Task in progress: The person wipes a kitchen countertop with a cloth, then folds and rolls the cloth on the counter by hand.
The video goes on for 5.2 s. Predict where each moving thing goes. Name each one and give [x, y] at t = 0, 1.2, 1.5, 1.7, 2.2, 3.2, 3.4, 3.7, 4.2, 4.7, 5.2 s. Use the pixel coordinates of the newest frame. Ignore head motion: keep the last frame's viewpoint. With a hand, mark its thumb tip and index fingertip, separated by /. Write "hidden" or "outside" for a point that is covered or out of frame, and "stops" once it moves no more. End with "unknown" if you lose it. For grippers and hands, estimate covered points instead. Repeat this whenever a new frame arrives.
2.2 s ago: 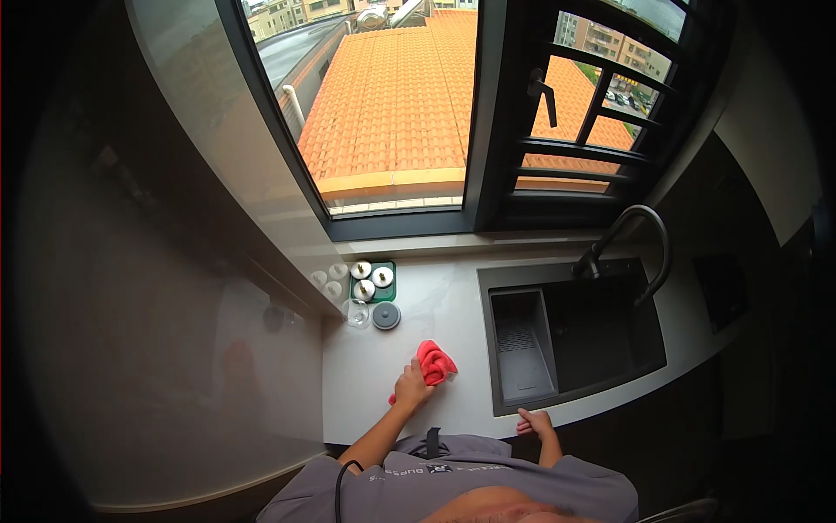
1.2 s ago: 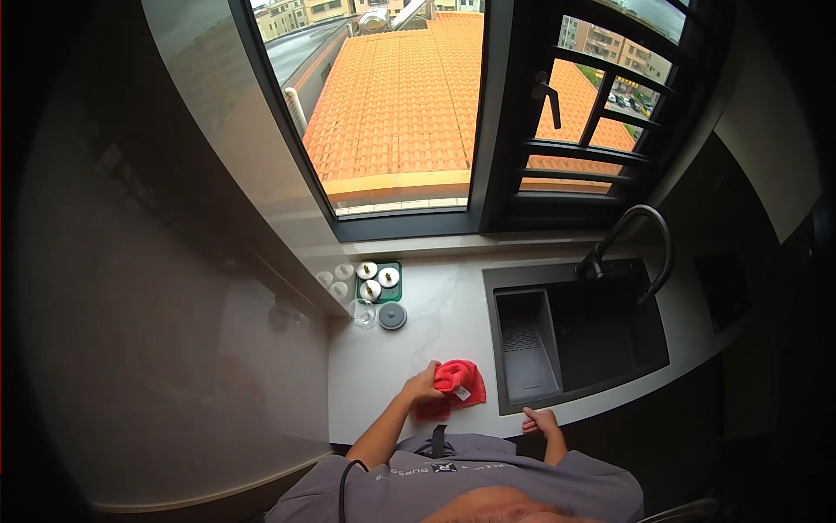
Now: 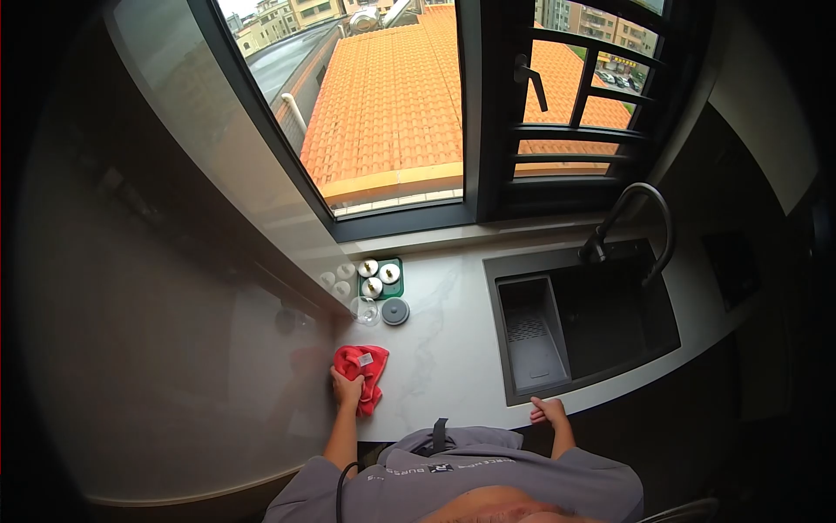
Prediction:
red cleaning cloth: [363, 370] [432, 347] [481, 400] [417, 382] [461, 370] [462, 383] [451, 384] [354, 367] [452, 379] [358, 355] [434, 361]
left hand: [361, 374]/[334, 364] [438, 367]/[423, 342] [468, 412]/[482, 385] [409, 396]/[403, 366] [457, 388]/[448, 357] [458, 390]/[449, 365] [442, 386]/[432, 362] [351, 376]/[327, 363] [445, 379]/[432, 359] [367, 367]/[339, 354] [425, 366]/[403, 352]

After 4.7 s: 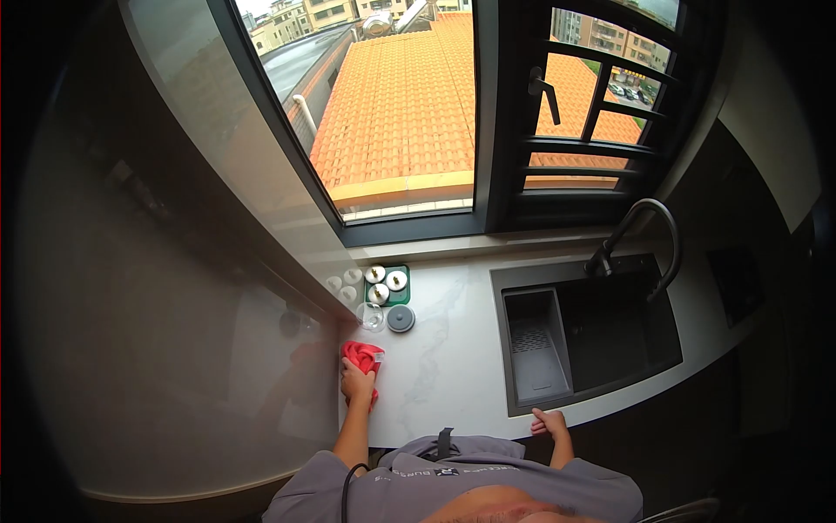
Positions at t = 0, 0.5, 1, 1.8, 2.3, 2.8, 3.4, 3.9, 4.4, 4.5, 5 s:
red cleaning cloth: [362, 361] [438, 370] [415, 358] [400, 366] [446, 394] [400, 366] [400, 380] [418, 361] [400, 374] [379, 370] [450, 361]
left hand: [370, 373]/[343, 359] [429, 374]/[408, 359] [423, 374]/[396, 355] [401, 379]/[376, 354] [433, 402]/[427, 376] [406, 377]/[376, 362] [390, 385]/[371, 370] [424, 379]/[401, 357] [398, 389]/[377, 366] [378, 383]/[351, 366] [448, 376]/[437, 343]

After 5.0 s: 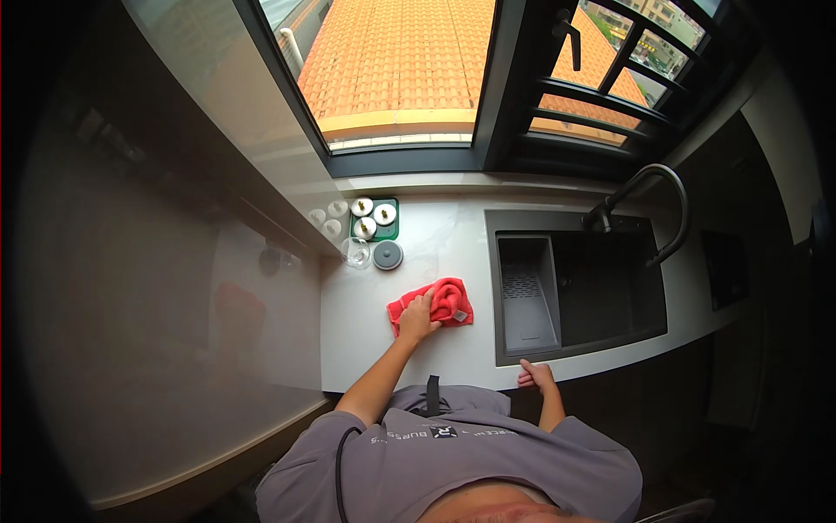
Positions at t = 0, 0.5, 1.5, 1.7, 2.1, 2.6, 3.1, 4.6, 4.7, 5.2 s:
red cleaning cloth: [440, 305] [440, 314] [452, 324] [462, 323] [458, 232] [445, 318] [451, 252] [445, 346] [456, 327] [440, 255]
left hand: [437, 320]/[427, 284] [369, 323]/[351, 311] [360, 335]/[341, 319] unknown
right hand: [521, 360]/[520, 375] [413, 332]/[443, 290] [443, 357]/[440, 325] [460, 353]/[454, 324] [450, 244]/[452, 212] [436, 352]/[433, 323] [445, 271]/[446, 238] [447, 371]/[443, 340] [458, 347]/[457, 316] [440, 265]/[435, 238]

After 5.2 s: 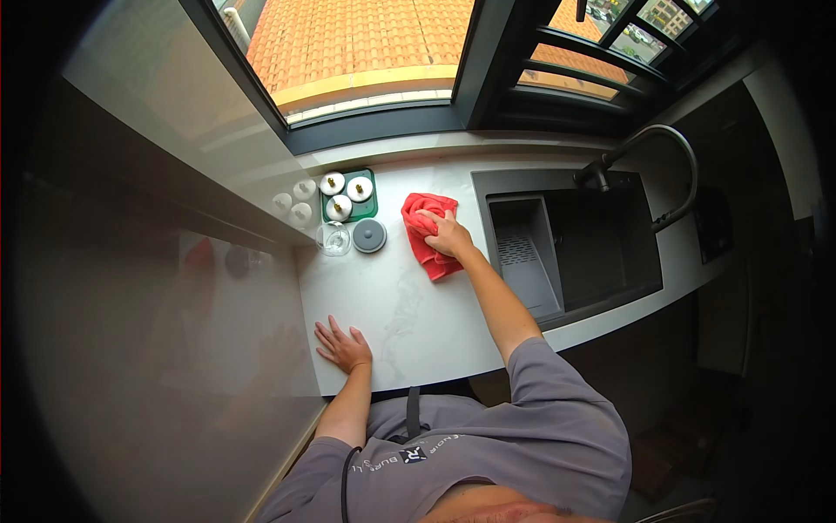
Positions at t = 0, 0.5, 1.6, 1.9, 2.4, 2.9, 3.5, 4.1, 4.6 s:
red cleaning cloth: [430, 230] [461, 280] [448, 280] [441, 273] [440, 179] [424, 338] [439, 192] [470, 267] [440, 253]
right hand: [431, 241]/[422, 211] [469, 276]/[464, 254] [465, 270]/[468, 246] [425, 309]/[448, 254] [446, 195]/[454, 162] [442, 353]/[430, 316] [448, 206]/[444, 172] [482, 279]/[464, 250] [451, 268]/[443, 231]

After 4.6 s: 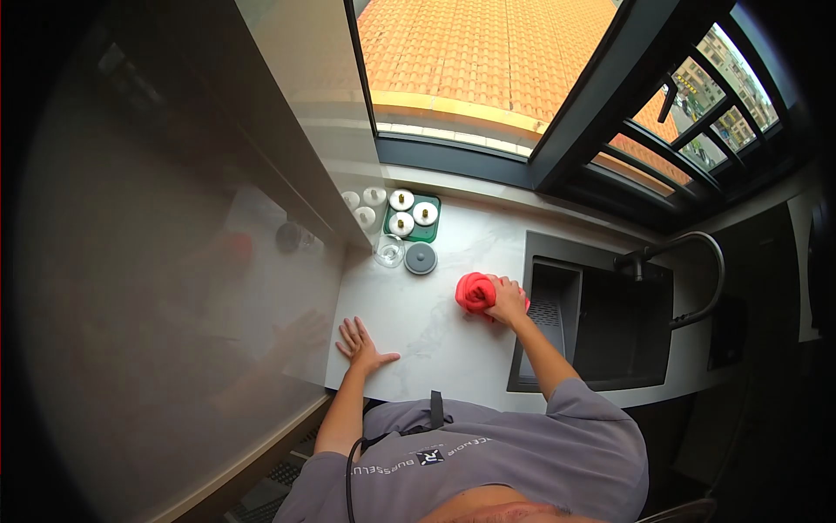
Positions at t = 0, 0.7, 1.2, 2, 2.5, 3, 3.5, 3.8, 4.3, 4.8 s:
red cleaning cloth: [479, 294] [488, 269] [447, 367] [428, 356] [516, 281] [463, 333] [541, 238] [508, 246] [477, 326] [472, 300]
right hand: [485, 311]/[488, 276] [494, 283]/[504, 254] [460, 384]/[460, 350] [430, 367]/[428, 338] [511, 287]/[531, 268] [472, 346]/[469, 314] [540, 248]/[558, 232] [511, 260]/[527, 236] [478, 341]/[494, 312] [474, 317]/[487, 285]

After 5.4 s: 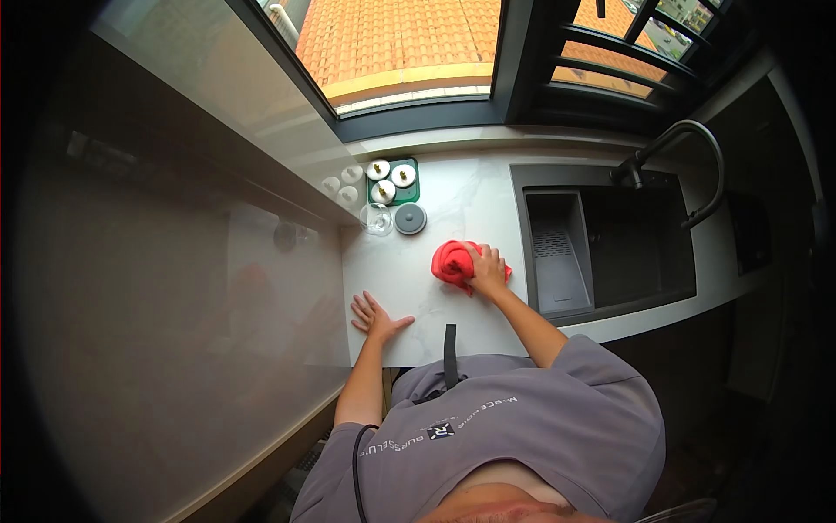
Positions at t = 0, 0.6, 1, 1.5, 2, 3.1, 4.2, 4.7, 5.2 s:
red cleaning cloth: [457, 264] [502, 340] [518, 309] [428, 328] [533, 335] [438, 309] [503, 304] [386, 289] [487, 236]
right hand: [466, 278]/[465, 242] [511, 351]/[507, 320] [516, 325]/[539, 296] [440, 352]/[445, 305] [563, 350]/[557, 350] [595, 334]/[584, 343] [525, 303]/[530, 295] [480, 336]/[515, 284] [481, 339]/[516, 284]

